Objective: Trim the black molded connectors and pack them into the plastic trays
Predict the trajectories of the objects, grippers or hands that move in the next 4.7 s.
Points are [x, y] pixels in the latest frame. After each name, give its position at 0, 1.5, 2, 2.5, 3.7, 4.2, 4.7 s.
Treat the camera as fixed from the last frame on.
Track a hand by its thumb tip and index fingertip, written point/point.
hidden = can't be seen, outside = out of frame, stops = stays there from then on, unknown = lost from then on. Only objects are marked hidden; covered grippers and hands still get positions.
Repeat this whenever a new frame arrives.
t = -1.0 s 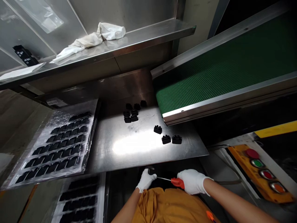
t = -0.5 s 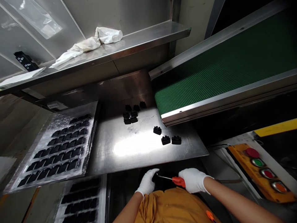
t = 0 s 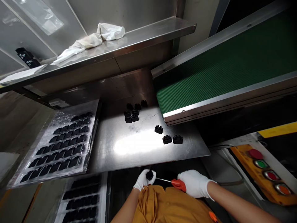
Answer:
red air blow gun: [179, 185] hidden hidden [165, 178] [165, 176] [166, 176] [169, 181]
black molded connector: [149, 175] [100, 187] [107, 178] [109, 169] [112, 159] [103, 162] [105, 166]
left hand: [149, 166]/[150, 166] [105, 185]/[105, 175] [114, 176]/[114, 169] [113, 164]/[115, 158] [103, 152]/[118, 153] [103, 165]/[112, 158] [107, 165]/[107, 156]

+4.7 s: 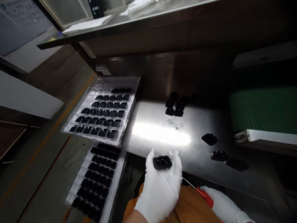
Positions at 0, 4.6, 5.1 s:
red air blow gun: [205, 197] hidden [231, 207]

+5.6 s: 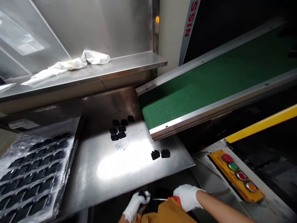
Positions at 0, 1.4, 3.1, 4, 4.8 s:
red air blow gun: [175, 201] [180, 207] hidden hidden hidden
black molded connector: [142, 195] [153, 200] [84, 177] [84, 216] [87, 206]
left hand: [150, 200]/[148, 193] [151, 207]/[158, 192] [67, 170]/[81, 163] [78, 196]/[98, 189] [85, 189]/[97, 191]
right hand: [179, 211]/[181, 208] [188, 219]/[186, 214] [148, 169]/[146, 158] [84, 221]/[86, 207] [94, 203]/[86, 194]

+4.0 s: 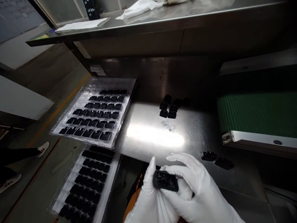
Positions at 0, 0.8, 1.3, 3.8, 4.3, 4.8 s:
black molded connector: [166, 181] [160, 168] [151, 169] hidden hidden hidden
left hand: [157, 157]/[178, 164] [160, 153]/[164, 158] [162, 168]/[146, 155] unknown
right hand: [163, 183]/[165, 173] [164, 169]/[160, 158] [154, 179]/[152, 186] unknown

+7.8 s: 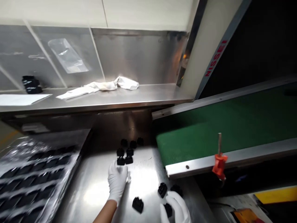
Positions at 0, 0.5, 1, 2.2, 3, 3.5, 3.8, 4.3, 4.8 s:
black molded connector: [288, 83] [288, 83] [288, 83] hidden hidden outside hidden hidden outside

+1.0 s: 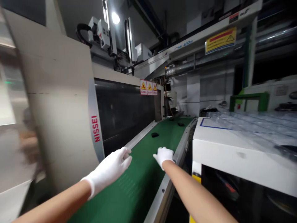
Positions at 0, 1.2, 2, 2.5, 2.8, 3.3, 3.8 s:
black molded connector: [155, 134] hidden hidden outside hidden outside outside

